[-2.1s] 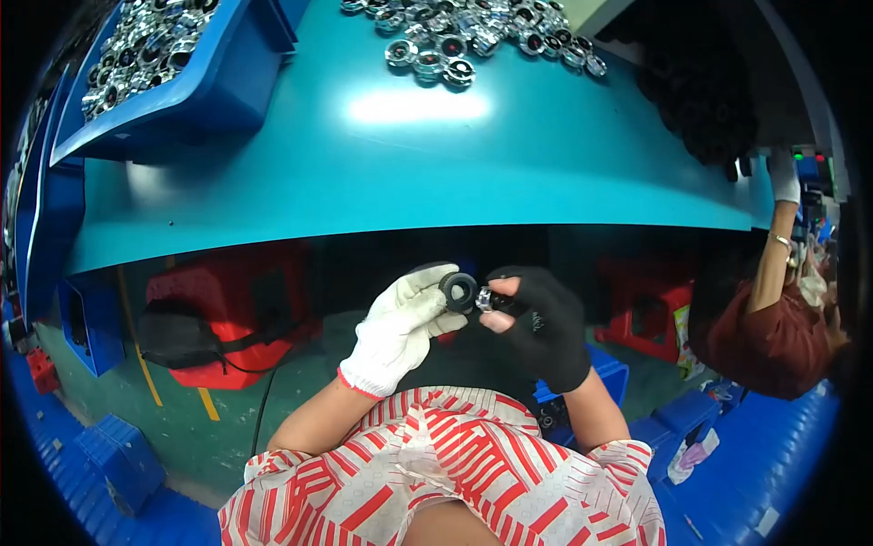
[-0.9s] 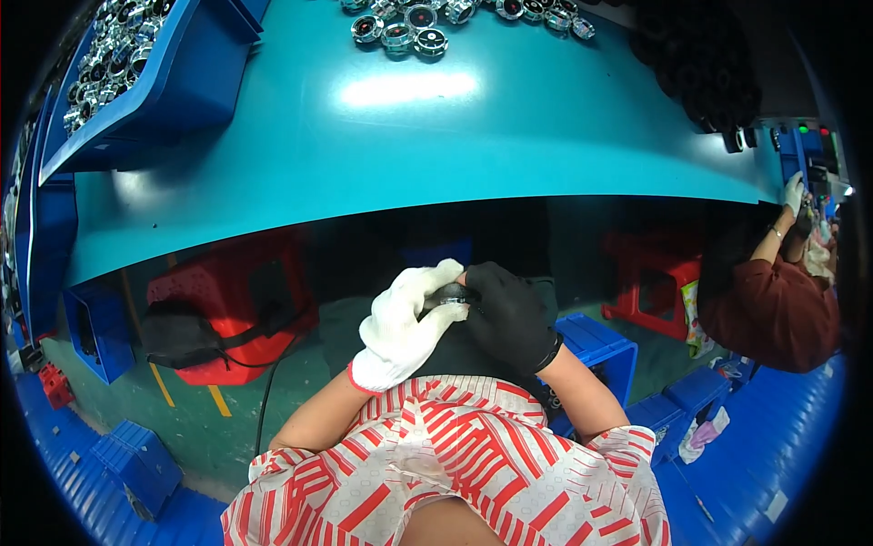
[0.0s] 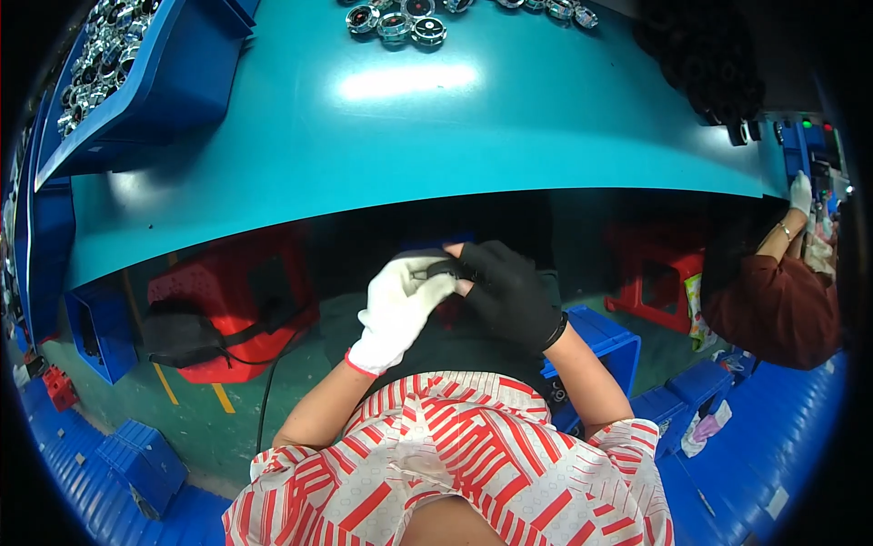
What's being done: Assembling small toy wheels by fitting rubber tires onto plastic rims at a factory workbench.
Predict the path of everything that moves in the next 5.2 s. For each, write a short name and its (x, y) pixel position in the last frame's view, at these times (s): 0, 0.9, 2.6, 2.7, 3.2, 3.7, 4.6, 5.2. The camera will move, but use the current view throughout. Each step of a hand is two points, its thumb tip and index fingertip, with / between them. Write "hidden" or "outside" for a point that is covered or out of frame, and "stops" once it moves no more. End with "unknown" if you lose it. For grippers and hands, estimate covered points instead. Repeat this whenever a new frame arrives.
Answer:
black rubber tire: (443, 269) (440, 267) (444, 285) (442, 292) (446, 285) (448, 283) (445, 286) (454, 278)
chrome plastic rim: hidden (440, 269) (446, 285) (444, 291) (446, 285) (448, 283) (446, 286) (455, 276)
left hand: (450, 280)/(445, 261) (449, 275)/(448, 261) (452, 290)/(448, 288) (454, 295)/(451, 288) (457, 293)/(447, 280) (458, 289)/(451, 284) (453, 294)/(444, 286) (433, 274)/(438, 254)
right hand: (463, 290)/(449, 251) (445, 293)/(450, 256) (450, 299)/(448, 264) (448, 310)/(442, 272) (450, 299)/(446, 266) (456, 296)/(449, 260) (451, 300)/(445, 270) (452, 301)/(456, 256)

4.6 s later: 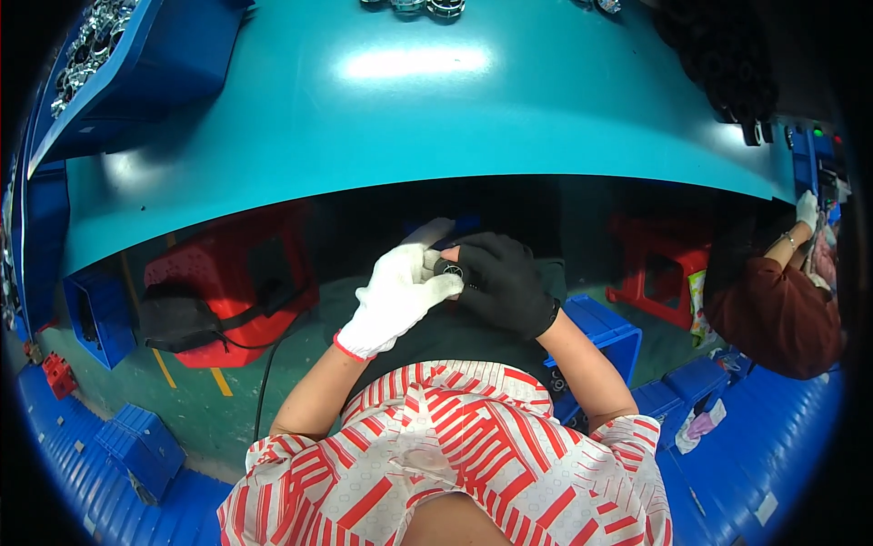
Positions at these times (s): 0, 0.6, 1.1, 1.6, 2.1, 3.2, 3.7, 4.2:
left hand: (459, 280)/(449, 272) (438, 259)/(444, 238) (460, 306)/(455, 242) (427, 237)/(410, 183) (450, 252)/(441, 204) (480, 304)/(473, 235) (465, 284)/(452, 233) (450, 270)/(457, 237)
right hand: (456, 287)/(450, 255) (457, 288)/(462, 241) (485, 244)/(432, 278) (518, 267)/(510, 249) outside (503, 262)/(470, 263) (477, 280)/(474, 252) (475, 282)/(480, 236)

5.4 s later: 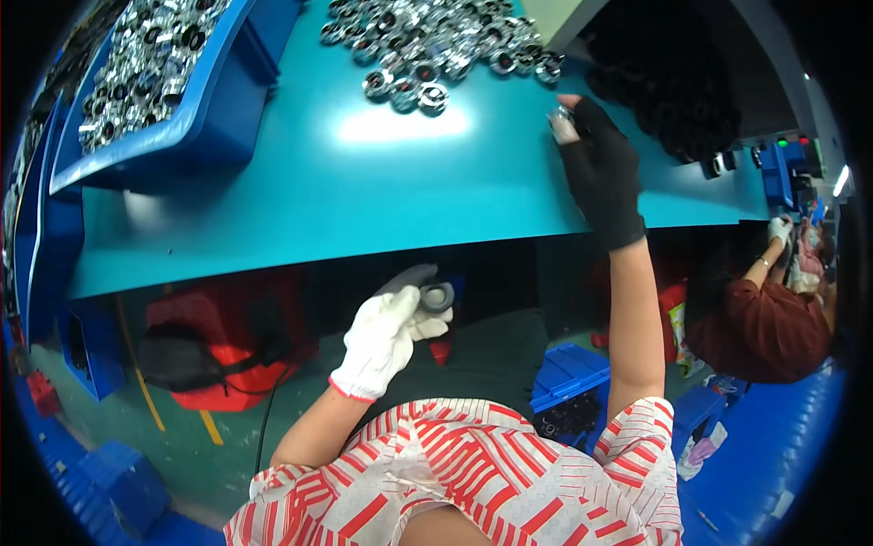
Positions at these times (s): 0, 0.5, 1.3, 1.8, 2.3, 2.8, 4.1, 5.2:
black rubber tire: (436, 296) (447, 311) (447, 317) (444, 318) (442, 317) (446, 321) (438, 324) (437, 328)
chrome plastic rim: (561, 117) (561, 154) (455, 323) (450, 328) (447, 326) (445, 325) (438, 326) (437, 329)
left hand: (413, 292)/(431, 275) (429, 311)/(438, 286) (447, 332)/(442, 297) (457, 339)/(442, 295) (446, 332)/(442, 304) (453, 329)/(442, 301) (447, 332)/(441, 303) (446, 334)/(437, 327)
right hand: (560, 125)/(561, 103) (563, 155)/(565, 137) (465, 336)/(461, 314) (463, 334)/(457, 301) (456, 329)/(456, 306) (447, 335)/(453, 304) (441, 343)/(446, 315) (439, 343)/(441, 315)

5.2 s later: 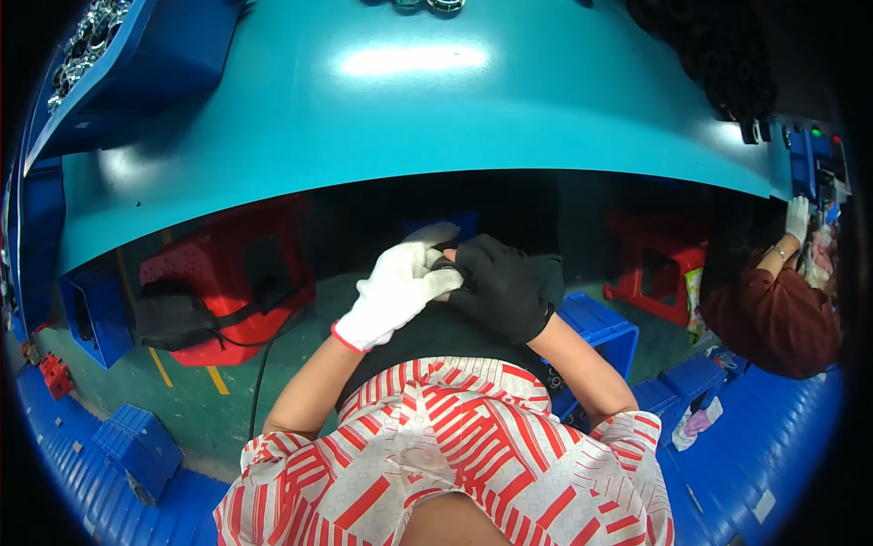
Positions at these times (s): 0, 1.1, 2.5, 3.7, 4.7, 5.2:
black rubber tire: hidden hidden hidden hidden (659, 2) (584, 182)
left hand: (456, 278)/(446, 269) (461, 280)/(458, 264) (456, 278)/(444, 244) (462, 300)/(453, 241) (421, 254)/(405, 205) (441, 272)/(424, 216)
right hand: (449, 288)/(452, 256) (455, 294)/(452, 255) (441, 295)/(446, 255) (487, 251)/(448, 269) (606, 129)/(608, 103) (569, 207)/(562, 178)

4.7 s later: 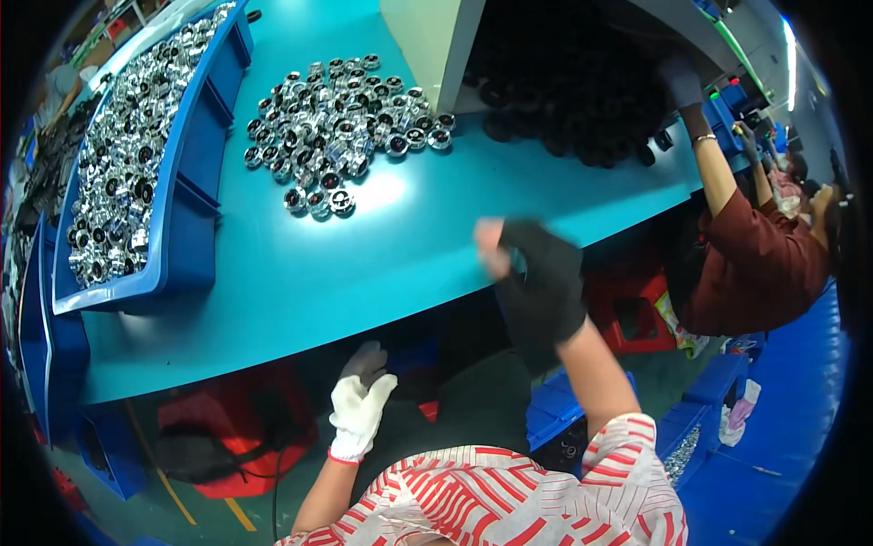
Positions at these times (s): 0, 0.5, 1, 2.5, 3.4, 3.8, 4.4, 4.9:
black rubber tire: (499, 127) (458, 311) (419, 392) (409, 378) (388, 372) (396, 375) stops
chrome plastic rim: (341, 202) (341, 202) (341, 202) (341, 202) (370, 233) (401, 379) (414, 377) (409, 381)
left hand: (394, 380)/(373, 345) (411, 391)/(389, 351) (439, 412)/(421, 368) (405, 385)/(407, 358) (382, 374)/(390, 351) (394, 378)/(400, 354) (412, 386)/(401, 359) (418, 387)/(402, 360)
right hand: (485, 255)/(481, 235) (473, 323)/(465, 303) (443, 374)/(422, 389) (429, 391)/(425, 358) (384, 238)/(390, 223) (424, 385)/(415, 359) (430, 388)/(423, 362) (428, 388)/(408, 358)

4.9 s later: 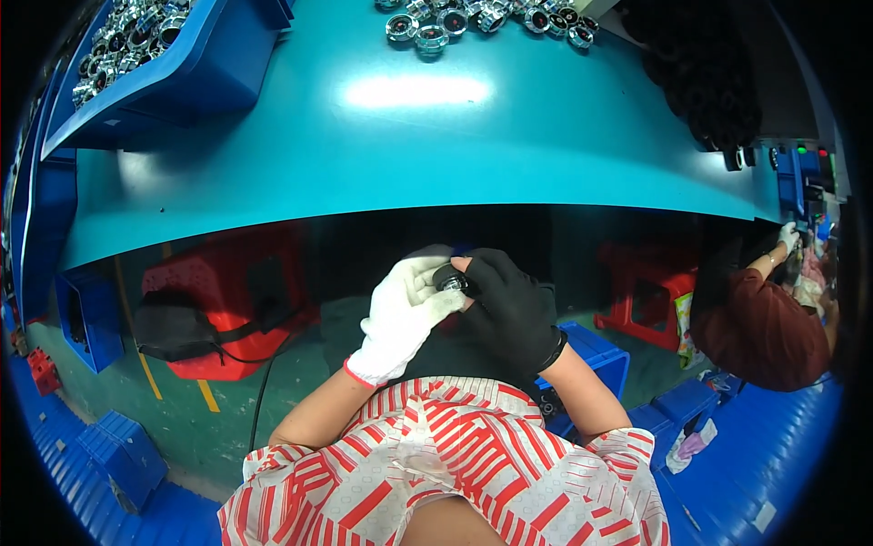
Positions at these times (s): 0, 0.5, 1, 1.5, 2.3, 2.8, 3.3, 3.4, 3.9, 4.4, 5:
left hand: (457, 295)/(444, 259) (464, 296)/(452, 263) (452, 282)/(449, 263) (454, 283)/(454, 271) (460, 292)/(456, 272) (454, 299)/(437, 294) (454, 291)/(441, 263) (454, 293)/(442, 271) (459, 290)/(449, 261) (453, 287)/(450, 245) (450, 285)/(448, 255)
right hand: (466, 299)/(459, 257) (469, 296)/(457, 262) (462, 290)/(461, 256) (459, 292)/(457, 264) (456, 302)/(457, 266) (453, 312)/(448, 278) (452, 306)/(452, 273) (453, 305)/(453, 276) (450, 311)/(449, 273) (450, 308)/(455, 261) (444, 307)/(453, 266)

